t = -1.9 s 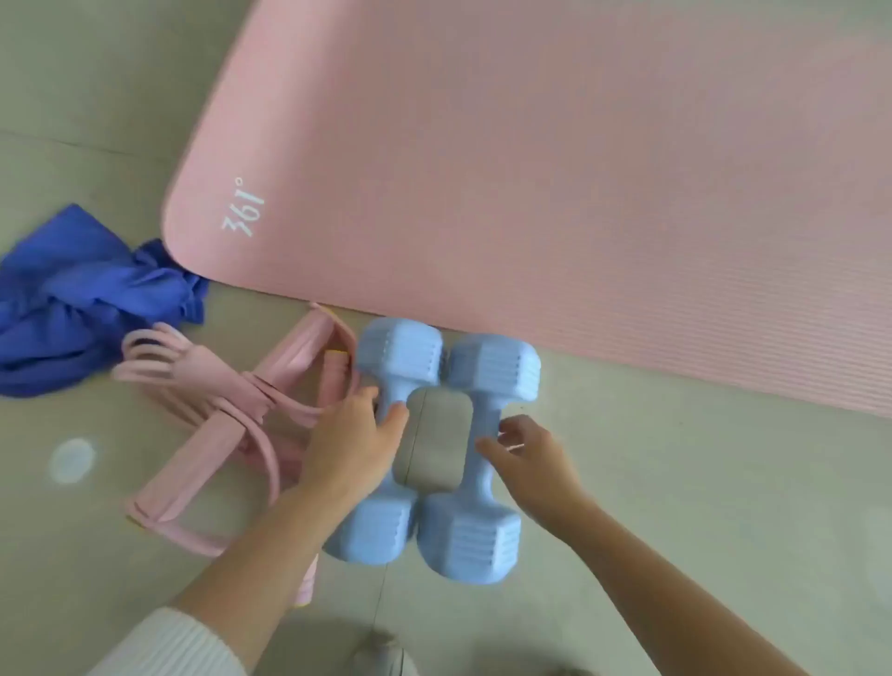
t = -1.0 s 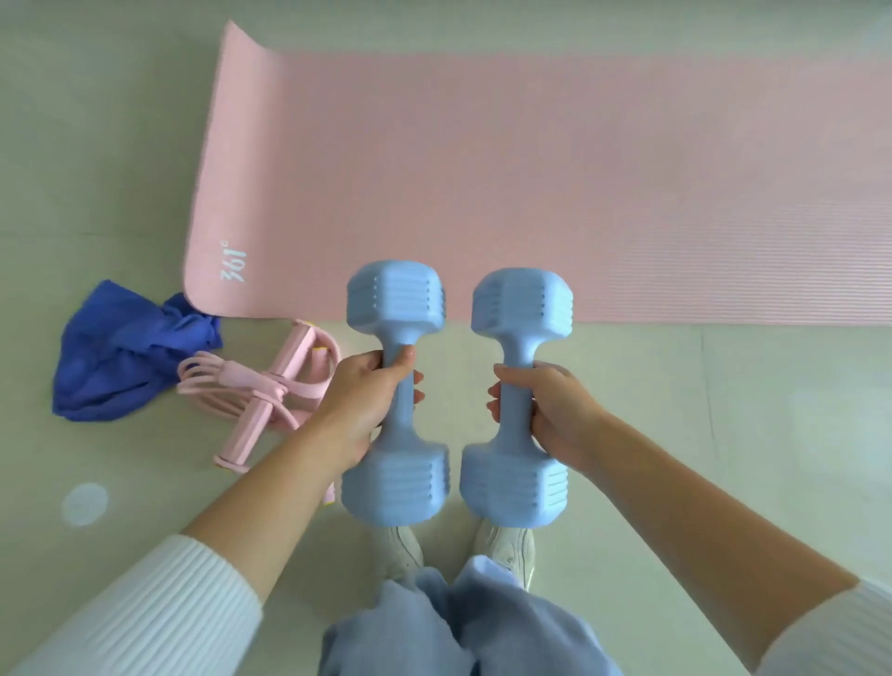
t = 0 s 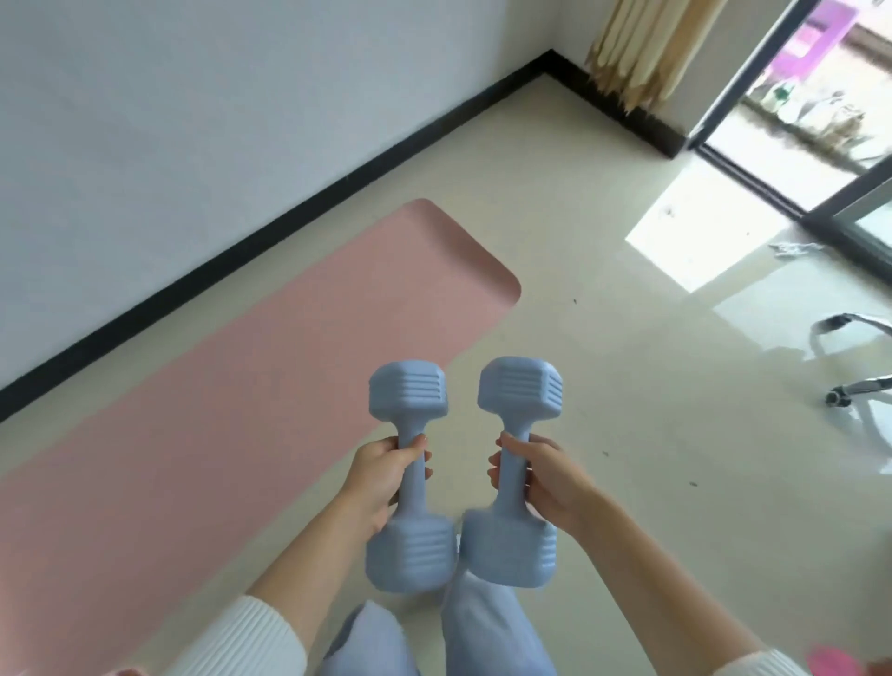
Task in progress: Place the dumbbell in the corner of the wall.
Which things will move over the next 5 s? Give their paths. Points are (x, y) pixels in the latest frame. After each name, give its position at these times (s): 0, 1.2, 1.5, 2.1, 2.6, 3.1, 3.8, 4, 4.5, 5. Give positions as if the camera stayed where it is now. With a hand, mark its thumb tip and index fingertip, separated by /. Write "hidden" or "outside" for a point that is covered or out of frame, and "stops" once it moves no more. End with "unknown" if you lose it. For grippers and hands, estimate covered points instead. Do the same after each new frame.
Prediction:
light blue dumbbell: (411, 474) (726, 8) (715, 6) (639, 132) (630, 152) (626, 150) (619, 145) (622, 146) (624, 147) (630, 141)
light blue dumbbell: (513, 471) (779, 32) (750, 36) (664, 151) (647, 167) (645, 163) (640, 162) (640, 162) (641, 164) (647, 156)
left hand: (426, 440)/(427, 451) outside/(739, 0) outside/(727, 1) (649, 128)/(646, 132) (640, 146)/(636, 150) (636, 145)/(633, 150) (628, 140)/(626, 144) (633, 143)/(627, 147) (633, 144)/(627, 146) (639, 127)/(629, 125)
right hand: (496, 441)/(498, 450) (775, 17)/(775, 22) (746, 21)/(742, 29) (663, 141)/(661, 145) (648, 157)/(646, 161) (646, 154)/(644, 155) (642, 151)/(639, 159) (642, 150)/(640, 159) (644, 153)/(642, 163) (656, 138)/(660, 146)

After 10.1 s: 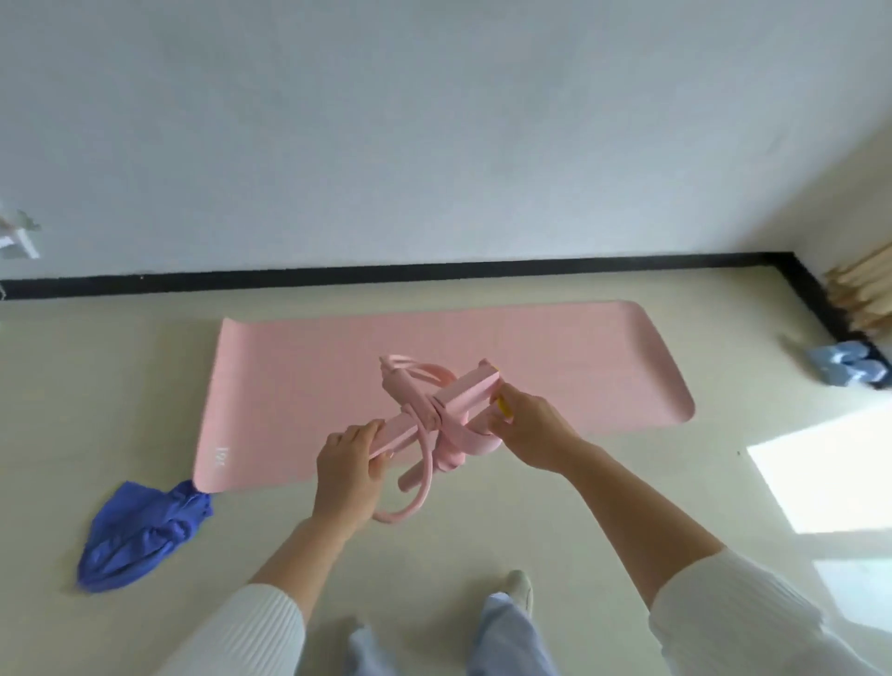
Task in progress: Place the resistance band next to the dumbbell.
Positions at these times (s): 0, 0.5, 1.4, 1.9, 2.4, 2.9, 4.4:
pink pedal resistance band: (435, 418) (827, 420) outside outside outside outside (807, 316)
left hand: (380, 453)/(379, 428) (758, 415)/(757, 392) outside outside outside (861, 242)/(870, 244) (791, 302)/(802, 303)
right hand: (495, 414)/(491, 394) outside outside outside outside outside (818, 328)/(827, 334)

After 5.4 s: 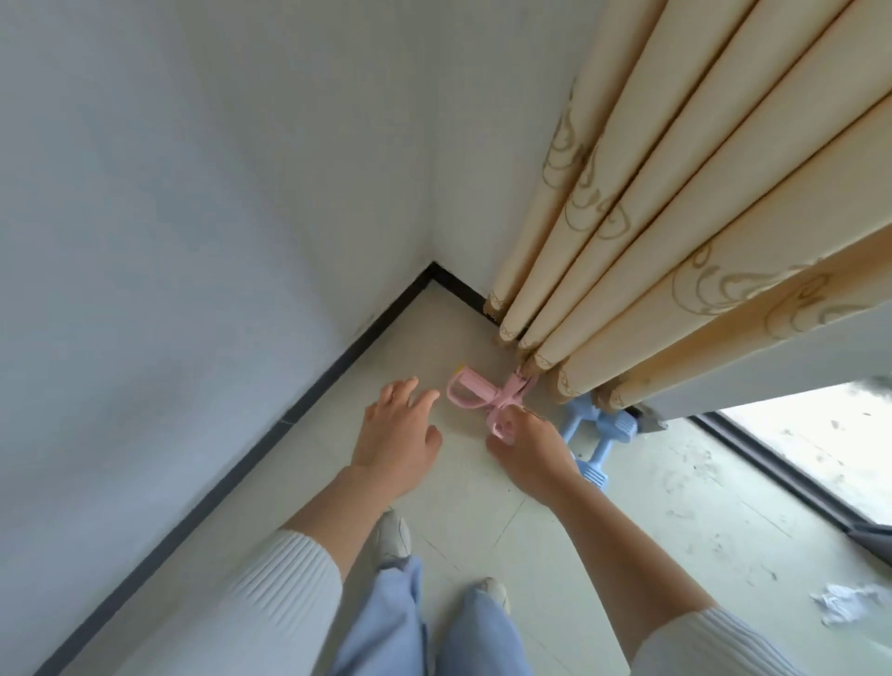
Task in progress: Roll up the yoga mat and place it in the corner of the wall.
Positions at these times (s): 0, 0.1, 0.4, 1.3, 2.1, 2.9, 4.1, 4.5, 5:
pink yoga mat: (228, 609) (228, 609) (228, 609) (228, 609) (228, 609) outside outside outside outside
left hand: (434, 417)/(435, 380) (409, 457)/(407, 412) outside unknown
right hand: (492, 430)/(498, 414) (480, 460)/(487, 441) outside/(470, 642) unknown

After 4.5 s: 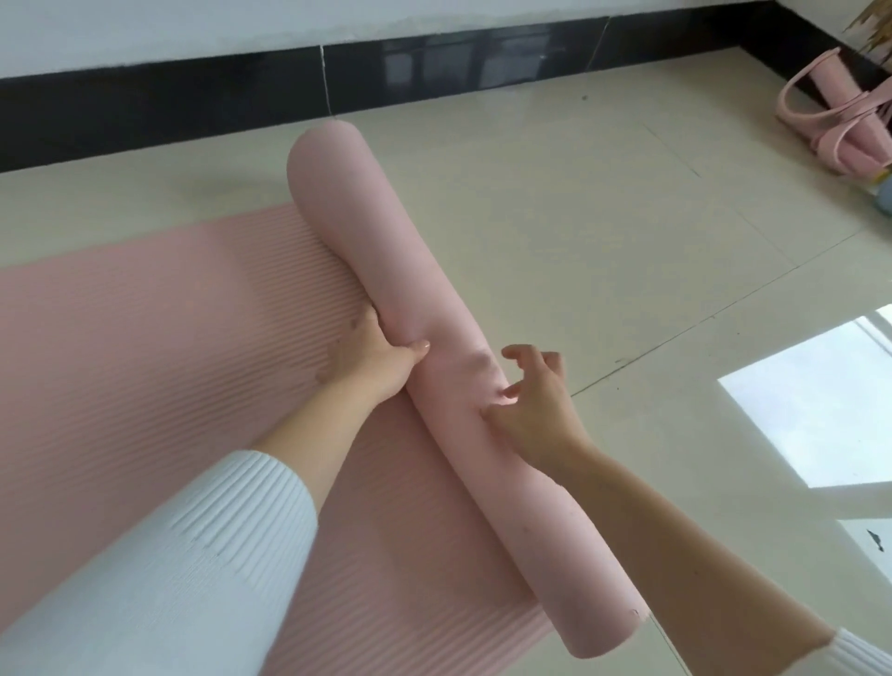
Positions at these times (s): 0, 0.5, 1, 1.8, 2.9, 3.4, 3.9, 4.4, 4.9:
pink yoga mat: (348, 404) (169, 522) hidden hidden hidden hidden hidden hidden hidden
left hand: (431, 335)/(376, 304) (330, 360)/(332, 341) (348, 405)/(288, 343) (147, 485)/(183, 425) outside outside outside outside outside
right hand: (495, 400)/(497, 350) (411, 414)/(395, 413) (384, 430)/(395, 386) (245, 457)/(273, 422) outside outside outside outside outside

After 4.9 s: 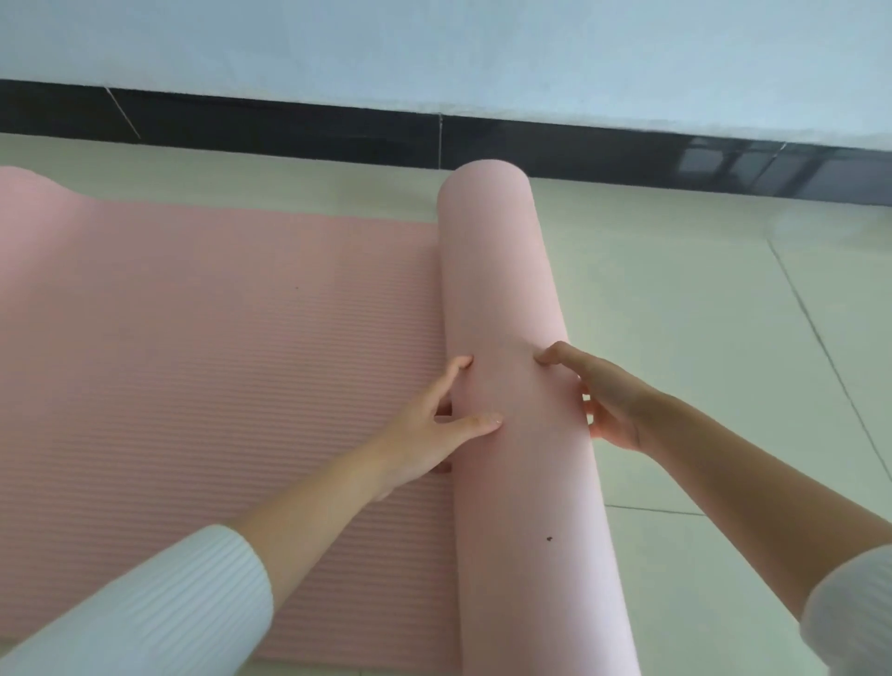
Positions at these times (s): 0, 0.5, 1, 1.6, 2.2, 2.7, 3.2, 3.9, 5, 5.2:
pink yoga mat: (513, 404) (765, 443) (758, 438) (696, 419) (520, 394) (396, 376) (282, 369) (131, 348) (219, 338) (293, 251)
left hand: (499, 419)/(482, 358) (743, 459)/(708, 388) (765, 440)/(700, 384) (655, 417)/(626, 378) (482, 384)/(468, 375) (388, 383)/(365, 333) (283, 367)/(280, 360) (100, 326)/(90, 266) (135, 332)/(142, 298) (209, 273)/(224, 217)
right hand: (536, 363)/(531, 370) (781, 396)/(771, 408) (775, 392)/(780, 406) (760, 363)/(748, 376) (548, 305)/(546, 341) (413, 271)/(409, 274) (329, 289)/(307, 273) (223, 299)/(216, 275) (247, 249)/(259, 292) (337, 156)/(334, 188)

